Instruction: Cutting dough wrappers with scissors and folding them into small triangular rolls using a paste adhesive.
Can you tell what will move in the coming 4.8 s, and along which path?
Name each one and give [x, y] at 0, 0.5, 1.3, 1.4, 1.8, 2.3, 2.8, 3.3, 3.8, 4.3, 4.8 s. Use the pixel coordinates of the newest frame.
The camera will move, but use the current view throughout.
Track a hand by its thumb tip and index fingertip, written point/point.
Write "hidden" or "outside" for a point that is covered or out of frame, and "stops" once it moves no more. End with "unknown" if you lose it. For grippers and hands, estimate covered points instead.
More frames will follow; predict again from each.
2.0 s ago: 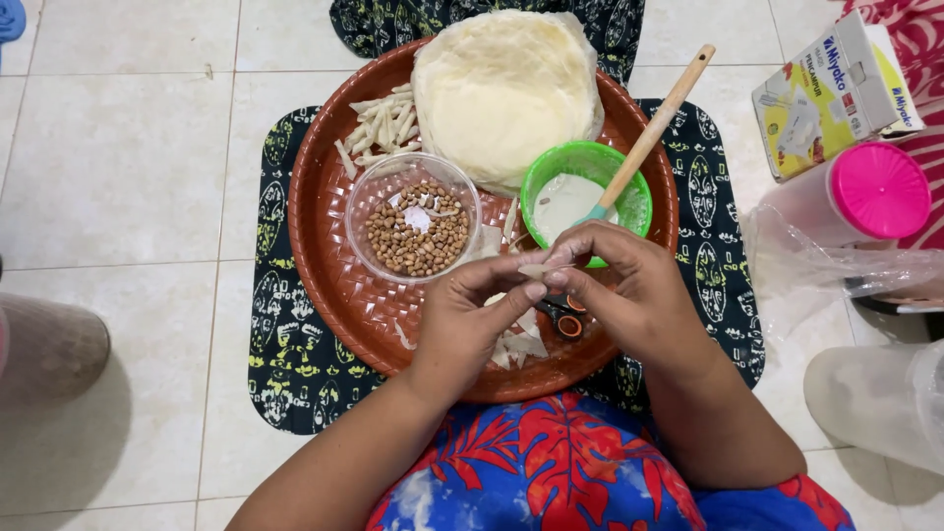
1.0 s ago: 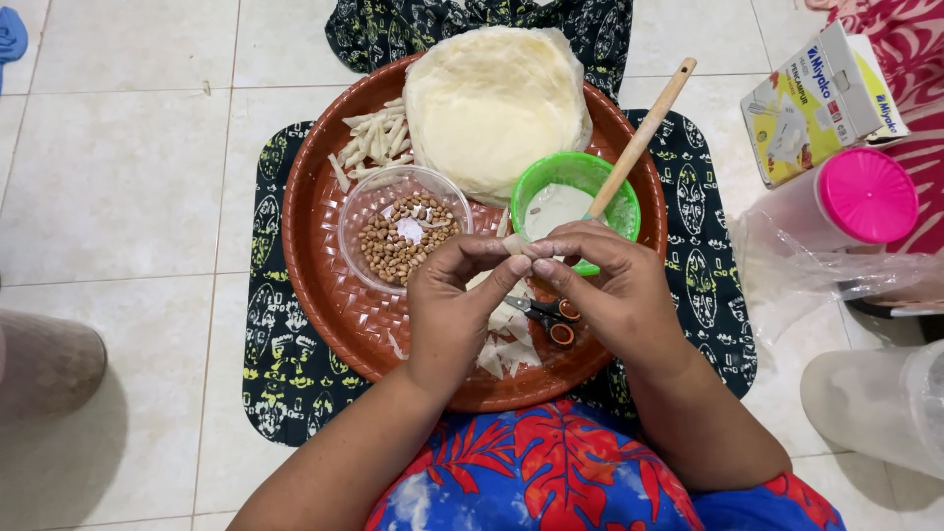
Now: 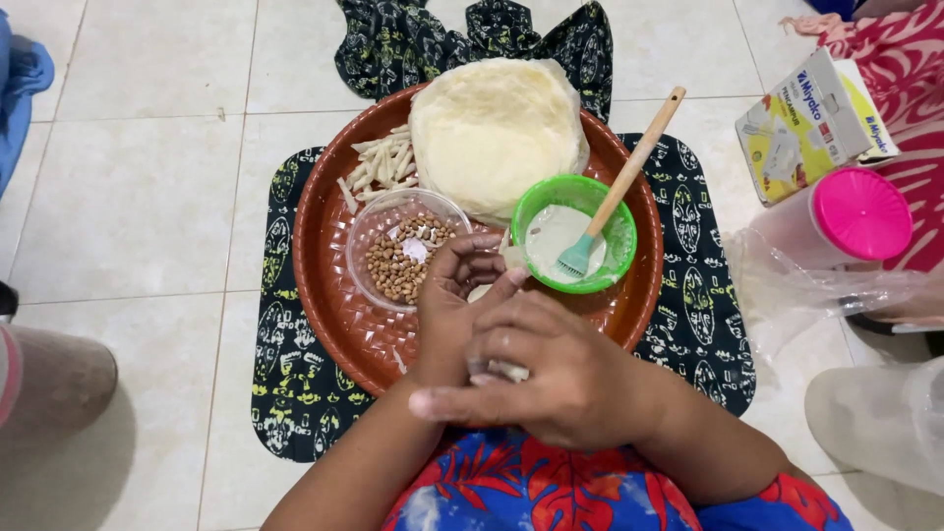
small dough wrapper piece: [513, 258] [522, 264] [511, 249] [511, 247] [507, 256] [516, 254] [536, 213] [547, 235] [552, 235] stops
teal pastry brush with wooden handle: [624, 180] [624, 180] [624, 180] [624, 180] [624, 180] [624, 180] [624, 180] [684, 178] [740, 214] [738, 216] [751, 215]
left hand: [520, 280]/[499, 242] [523, 285]/[502, 245] [523, 271]/[488, 220] [525, 269]/[485, 219] [525, 274]/[487, 232] [527, 276]/[488, 223] [530, 237]/[502, 179] [541, 250]/[523, 202] [542, 254]/[536, 204] [549, 257]/[552, 210] [543, 256]/[546, 211]
right hand: [471, 403]/[421, 405] [477, 423]/[425, 438] [538, 274]/[539, 232] [524, 278]/[527, 250] [521, 280]/[525, 266] [527, 281]/[535, 263] [653, 172]/[688, 133] [670, 180]/[683, 161] [728, 208]/[754, 193] [700, 214]/[742, 202] [764, 206]/[793, 194]

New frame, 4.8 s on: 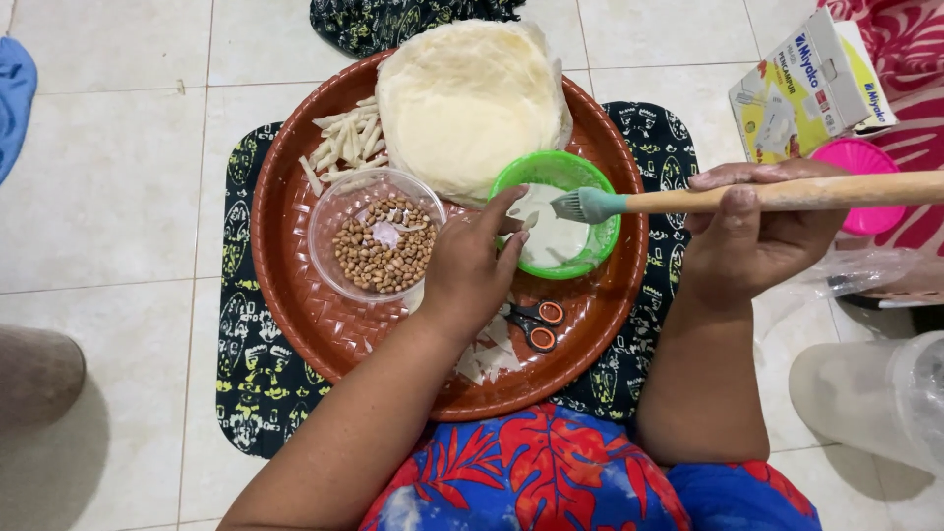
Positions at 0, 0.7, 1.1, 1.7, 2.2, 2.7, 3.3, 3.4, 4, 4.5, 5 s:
small dough wrapper piece: [529, 223] [533, 231] [526, 217] [519, 217] [526, 214] [517, 208] [507, 204] [506, 203] [506, 211] [507, 221] [504, 220]
teal pastry brush with wooden handle: [730, 198] [719, 205] [653, 160] [709, 188] [659, 160] [617, 161] stops
left hand: [518, 239]/[520, 191] [523, 239]/[531, 195] [519, 235]/[507, 176] [508, 234]/[508, 186] [519, 233]/[511, 180] [515, 224]/[492, 173] [503, 224]/[476, 170] [505, 223]/[477, 170] [515, 228]/[481, 170] [526, 239]/[493, 177] [527, 238]/[499, 182]
right hand: [746, 186]/[777, 173] [710, 195]/[750, 182] [660, 135]/[684, 117] [725, 175]/[769, 142] [654, 147]/[680, 122] [648, 140]/[692, 108] [526, 208]/[518, 196] [522, 212]/[516, 198] [515, 219]/[517, 211] [514, 226]/[510, 221] [510, 243]/[506, 223]

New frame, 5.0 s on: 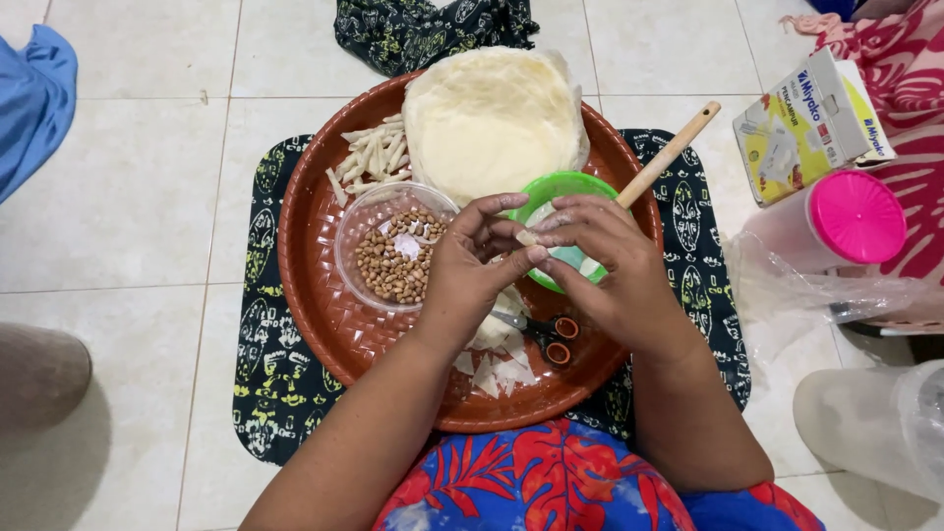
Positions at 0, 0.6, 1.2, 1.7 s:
left hand: [549, 255]/[523, 200] [540, 246]/[511, 195] [537, 247]/[507, 196] [526, 250]/[507, 194]
right hand: [535, 259]/[532, 240] [545, 238]/[539, 231] [548, 244]/[549, 236] [549, 256]/[551, 242]

